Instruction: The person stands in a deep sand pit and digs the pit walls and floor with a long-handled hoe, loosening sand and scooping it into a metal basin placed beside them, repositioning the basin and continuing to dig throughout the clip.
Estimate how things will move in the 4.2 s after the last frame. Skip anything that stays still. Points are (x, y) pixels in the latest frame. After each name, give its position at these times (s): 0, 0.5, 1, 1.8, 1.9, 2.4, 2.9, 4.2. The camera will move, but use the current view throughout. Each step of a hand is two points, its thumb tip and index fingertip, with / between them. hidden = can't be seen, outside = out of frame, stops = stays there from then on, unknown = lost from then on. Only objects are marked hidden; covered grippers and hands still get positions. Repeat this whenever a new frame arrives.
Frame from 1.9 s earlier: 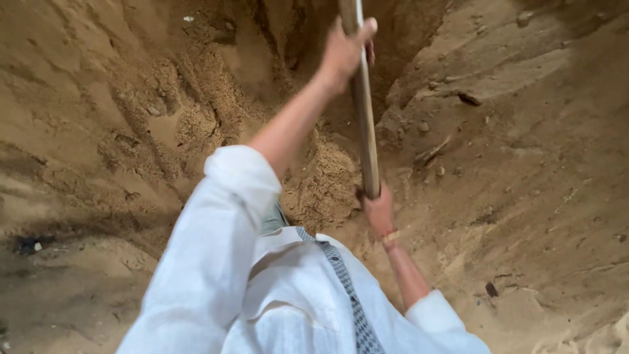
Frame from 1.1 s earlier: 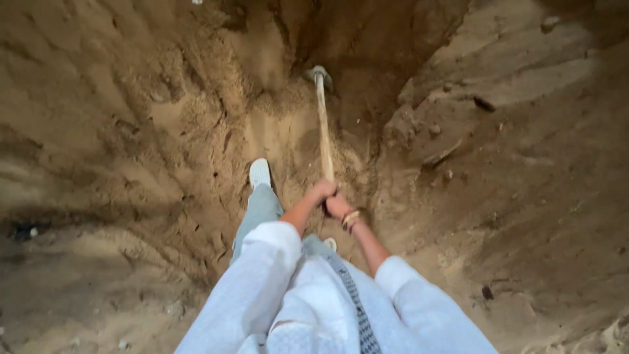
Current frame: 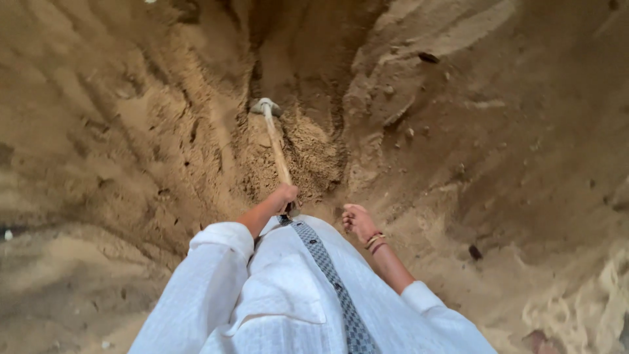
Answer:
long-handled hoe: (276, 149) (256, 162) (242, 164) (258, 188) (257, 190) (300, 61) (310, 92) (253, 177)
left hand: (300, 189)/(301, 194) (250, 230)/(242, 222) (214, 237)/(214, 232) (229, 283)/(222, 270) (228, 296)/(221, 285) (281, 166)/(280, 163) (303, 152)/(300, 151) (242, 240)/(240, 239)
right hand: (346, 205)/(345, 207) (325, 203)/(324, 207) (277, 159)/(278, 164) (252, 186)/(253, 188) (248, 192)/(249, 194) (288, 45)/(292, 44) (300, 152)/(302, 155) (272, 207)/(282, 194)

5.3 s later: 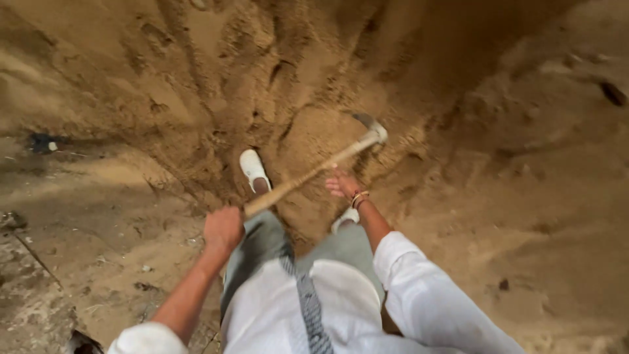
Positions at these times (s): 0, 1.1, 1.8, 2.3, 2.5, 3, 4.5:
long-handled hoe: (314, 172) (361, 10) (306, 148) (306, 144) (310, 144) (314, 143) (277, 113)
left hand: (235, 222)/(235, 222) (311, 147)/(307, 133) (330, 221)/(327, 226) (318, 219)/(317, 228) (298, 188)/(291, 215) (330, 166)/(327, 171) (313, 184)/(310, 188)
right hand: (335, 164)/(333, 171) (324, 39)/(332, 43) (302, 191)/(305, 199) (313, 207)/(321, 201) (322, 229)/(333, 215) (317, 242)/(335, 226) (290, 202)/(295, 194)

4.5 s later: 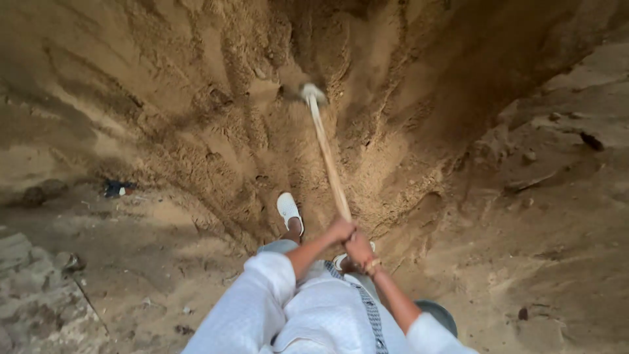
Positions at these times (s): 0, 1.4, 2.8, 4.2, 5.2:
long-handled hoe: (327, 157) (380, 228) (360, 111) (365, 204) (432, 106)
left hand: (358, 218)/(354, 221) (385, 239)/(379, 243) (375, 180)/(371, 179) (366, 209)/(365, 213) (439, 134)/(432, 131)
right hand: (344, 234)/(346, 227) (414, 326)/(418, 314) (363, 189)/(362, 191) (377, 301)/(382, 296) (409, 189)/(413, 188)

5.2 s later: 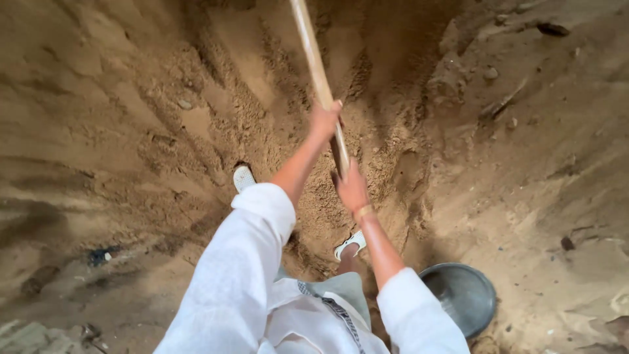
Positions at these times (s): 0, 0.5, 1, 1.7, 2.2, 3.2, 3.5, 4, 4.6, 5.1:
long-handled hoe: (319, 79) (316, 143) (317, 175) (318, 191) (313, 179) (314, 206) (309, 226) (306, 193) (346, 273) (355, 294)
left hand: (341, 105)/(335, 104) (340, 205)/(333, 205) (351, 233)/(348, 240) (339, 216)/(334, 224) (347, 203)/(344, 213) (327, 218)/(325, 223) (320, 242)/(320, 246) (337, 221)/(334, 222) (383, 311)/(378, 315) (391, 319)/(390, 329)
right hand: (333, 174)/(341, 170) (324, 222)/(325, 221) (338, 259)/(337, 262) (329, 252)/(327, 256) (333, 237)/(335, 238) (322, 309)/(331, 287) (340, 343)/(349, 322) (372, 315)/(375, 294) outside/(384, 339) (389, 352)/(393, 336)

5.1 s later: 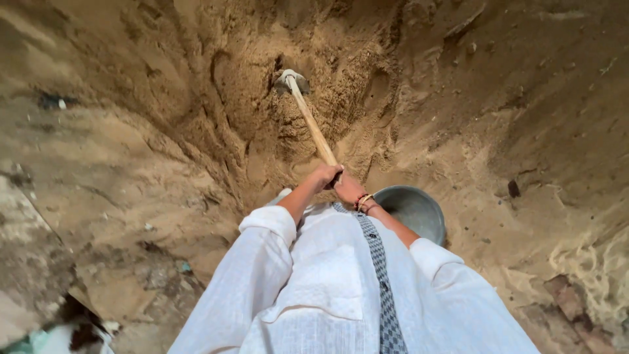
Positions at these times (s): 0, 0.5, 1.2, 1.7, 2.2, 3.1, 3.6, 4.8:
long-handled hoe: (313, 126) (333, 185) (330, 177) (365, 198) (429, 268) (354, 56) (348, 110) (364, 184)
left hand: (343, 165)/(341, 175) (362, 225)/(362, 236) (352, 206)/(353, 219) (361, 190)/(362, 192) (419, 234)/(422, 240) (375, 109)/(365, 114) (369, 164)/(366, 172) (394, 205)/(392, 212)
right hand: (336, 181)/(342, 174) (363, 238)/(366, 230) (343, 215)/(342, 217) (397, 238)/(391, 235) outside (364, 134)/(364, 129) (354, 173)/(355, 180) (380, 229)/(379, 232)

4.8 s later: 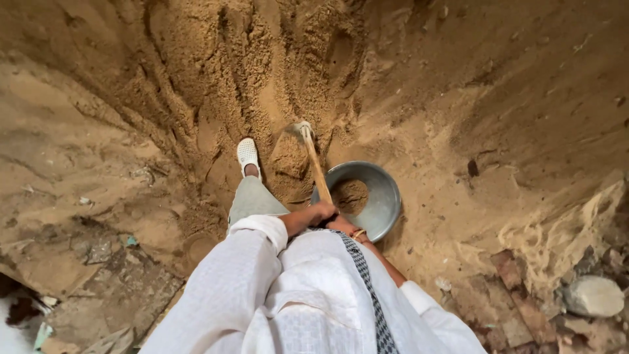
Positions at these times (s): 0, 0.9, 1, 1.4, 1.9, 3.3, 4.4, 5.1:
long-handled hoe: (316, 169) (337, 167) (349, 192) (378, 253) (350, 128) (281, 170) (346, 213) (252, 209)
left hand: (347, 191)/(345, 198) (339, 154)/(340, 160) (343, 160)/(343, 166) (373, 216)/(372, 222) (353, 115)/(351, 119) (278, 179)/(283, 197) (332, 177)/(335, 183) (217, 181)/(214, 185)
right hand: (329, 218)/(328, 221) (352, 209)/(353, 218) (380, 264)/(380, 263) outside (367, 235)/(372, 229) (278, 187)/(277, 193) (404, 316)/(407, 320) (349, 246)/(352, 234)

